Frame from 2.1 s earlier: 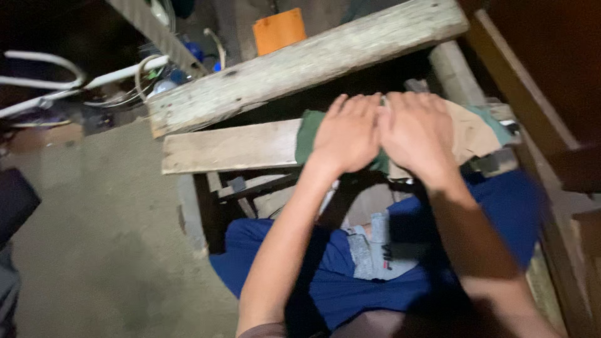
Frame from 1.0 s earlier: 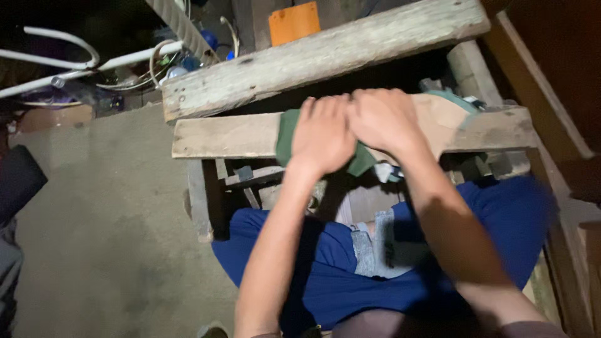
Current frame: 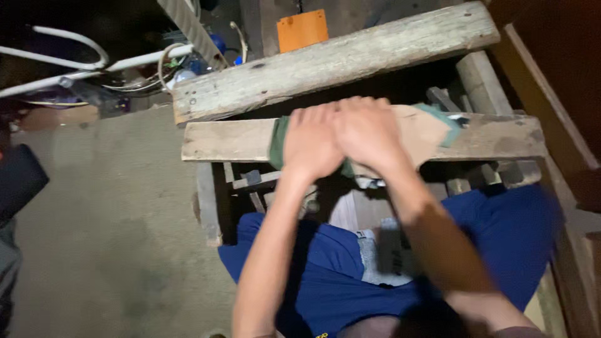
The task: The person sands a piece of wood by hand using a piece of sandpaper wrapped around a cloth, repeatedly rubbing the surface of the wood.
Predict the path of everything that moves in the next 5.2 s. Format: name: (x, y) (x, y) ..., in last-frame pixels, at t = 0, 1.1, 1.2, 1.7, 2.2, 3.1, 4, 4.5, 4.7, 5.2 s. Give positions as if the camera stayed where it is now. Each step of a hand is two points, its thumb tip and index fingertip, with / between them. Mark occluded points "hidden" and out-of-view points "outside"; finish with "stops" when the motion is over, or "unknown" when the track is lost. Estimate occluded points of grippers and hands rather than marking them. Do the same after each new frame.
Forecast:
green and tan cloth sanding bundle: (357, 141) (334, 139) (333, 142) (456, 145) (350, 139) (382, 139) (454, 142) (335, 139) (427, 142) (400, 141)
left hand: (342, 137)/(335, 106) (318, 139)/(312, 109) (310, 136)/(305, 106) (453, 133)/(443, 101) (321, 143)/(313, 109) (360, 127)/(353, 117) (438, 120)/(433, 110) (310, 128)/(305, 102) (409, 125)/(405, 91) (372, 134)/(371, 98)
right hand: (337, 119)/(347, 119) (314, 130)/(316, 104) (311, 130)/(314, 103) (466, 123)/(475, 108) (326, 118)/(339, 117) (365, 116)/(378, 116) (443, 106)/(452, 109) (309, 126)/(320, 111) (410, 125)/(423, 112) (375, 129)/(390, 100)

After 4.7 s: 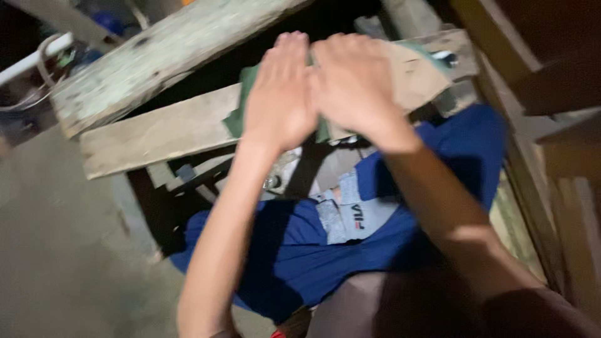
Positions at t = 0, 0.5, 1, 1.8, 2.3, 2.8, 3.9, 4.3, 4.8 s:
green and tan cloth sanding bundle: (336, 92) (307, 99) (306, 95) (216, 114) (377, 84) (196, 122) (211, 120) (395, 71) (218, 118)
left hand: (311, 77)/(298, 38) (274, 99)/(263, 57) (290, 96)/(286, 45) (194, 118)/(177, 88) (380, 77)/(368, 33) (164, 123)/(149, 97) (196, 131)/(166, 99) (406, 89)/(389, 26) (186, 147)/(160, 101)
right hand: (313, 78)/(323, 58) (275, 92)/(281, 53) (298, 85)/(306, 66) (193, 112)/(199, 92) (376, 61)/(381, 35) (160, 122)/(164, 102) (186, 119)/(175, 88) (404, 69)/(403, 20) (179, 129)/(178, 90)

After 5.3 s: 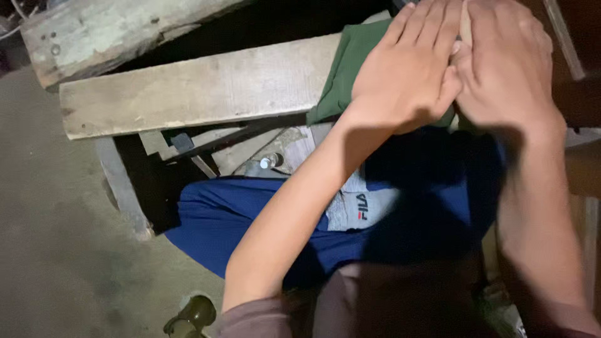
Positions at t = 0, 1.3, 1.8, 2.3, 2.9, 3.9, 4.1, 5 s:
green and tan cloth sanding bundle: (438, 68) (322, 81) (316, 83) (346, 80) (433, 71) (401, 72) (431, 72) (444, 68)
left hand: (450, 71)/(444, 10) (286, 89)/(276, 35) (296, 85)/(283, 33) (318, 100)/(311, 61) (428, 82)/(420, 33) (377, 85)/(355, 19) (426, 78)/(413, 12) (431, 75)/(413, 12)
right hand: (450, 59)/(455, 25) (292, 95)/(281, 39) (295, 80)/(296, 20) (314, 80)/(309, 34) (436, 61)/(429, 12) (381, 60)/(381, 25) (427, 58)/(430, 8) (436, 50)/(441, 6)

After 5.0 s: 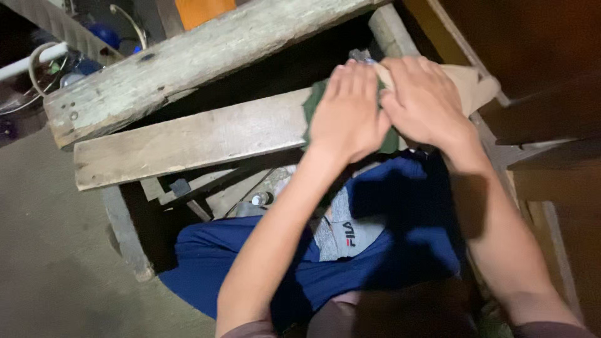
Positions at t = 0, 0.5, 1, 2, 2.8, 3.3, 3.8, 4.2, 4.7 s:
green and tan cloth sanding bundle: (394, 105) (265, 128) (402, 110) (409, 103) (296, 117) (327, 111) (299, 117) (375, 108) (297, 112)
left hand: (386, 111)/(366, 67) (237, 138)/(219, 101) (387, 110)/(369, 67) (400, 108)/(387, 61) (274, 122)/(266, 80) (308, 119)/(297, 85) (283, 124)/(271, 86) (354, 114)/(345, 74) (278, 122)/(256, 81)
right hand: (386, 93)/(384, 62) (233, 127)/(238, 103) (393, 100)/(380, 72) (406, 102)/(402, 59) (270, 115)/(252, 90) (302, 116)/(291, 83) (278, 127)/(262, 84) (354, 106)/(351, 72) (261, 121)/(242, 89)

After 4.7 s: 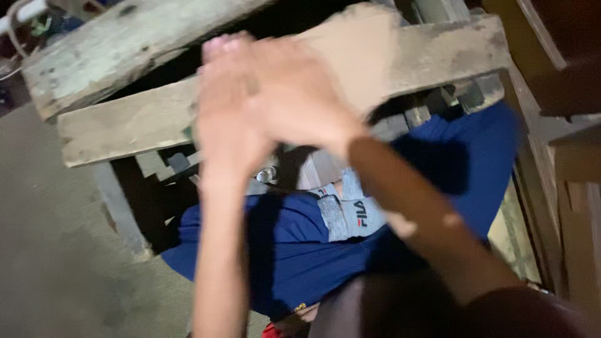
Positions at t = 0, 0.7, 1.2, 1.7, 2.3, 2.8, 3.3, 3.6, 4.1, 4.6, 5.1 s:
green and tan cloth sanding bundle: (293, 80) (217, 95) (401, 72) (187, 104) (397, 75) (220, 98) (392, 68) (220, 95) (375, 61) (255, 91) (424, 59)
left hand: (270, 92)/(241, 41) (169, 106)/(127, 61) (414, 68)/(407, 3) (157, 113)/(138, 73) (400, 68)/(386, 11) (193, 102)/(168, 60) (390, 73)/(376, 10) (191, 106)/(170, 63) (380, 65)/(359, 5) (225, 111)/(194, 57) (438, 68)/(413, 2)
right hand: (249, 92)/(225, 53) (167, 115)/(161, 54) (413, 59)/(407, 8) (151, 111)/(141, 67) (413, 48)/(401, 12) (193, 108)/(190, 74) (396, 56)/(387, 9) (192, 105)/(179, 67) (390, 53)/(379, 2) (213, 93)/(213, 57) (434, 37)/(429, 4)

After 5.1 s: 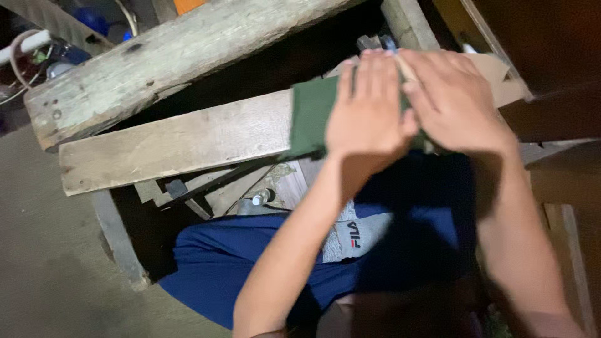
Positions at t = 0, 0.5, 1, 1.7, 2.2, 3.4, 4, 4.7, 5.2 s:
green and tan cloth sanding bundle: (400, 103) (240, 124) (397, 100) (230, 127) (373, 110) (259, 125) (405, 96) (269, 126) (350, 108)
left hand: (413, 111)/(388, 56) (220, 145)/(190, 103) (405, 99)/(387, 51) (218, 141)/(197, 93) (359, 113)/(345, 64) (226, 152)/(214, 100) (421, 105)/(408, 49) (246, 124)/(231, 89) (325, 107)/(308, 88)
right hand: (407, 85)/(402, 58) (205, 132)/(202, 94) (404, 83)/(401, 55) (205, 130)/(200, 106) (360, 99)/(351, 54) (225, 143)/(217, 107) (415, 82)/(411, 53) (255, 125)/(261, 89) (332, 107)/(334, 58)

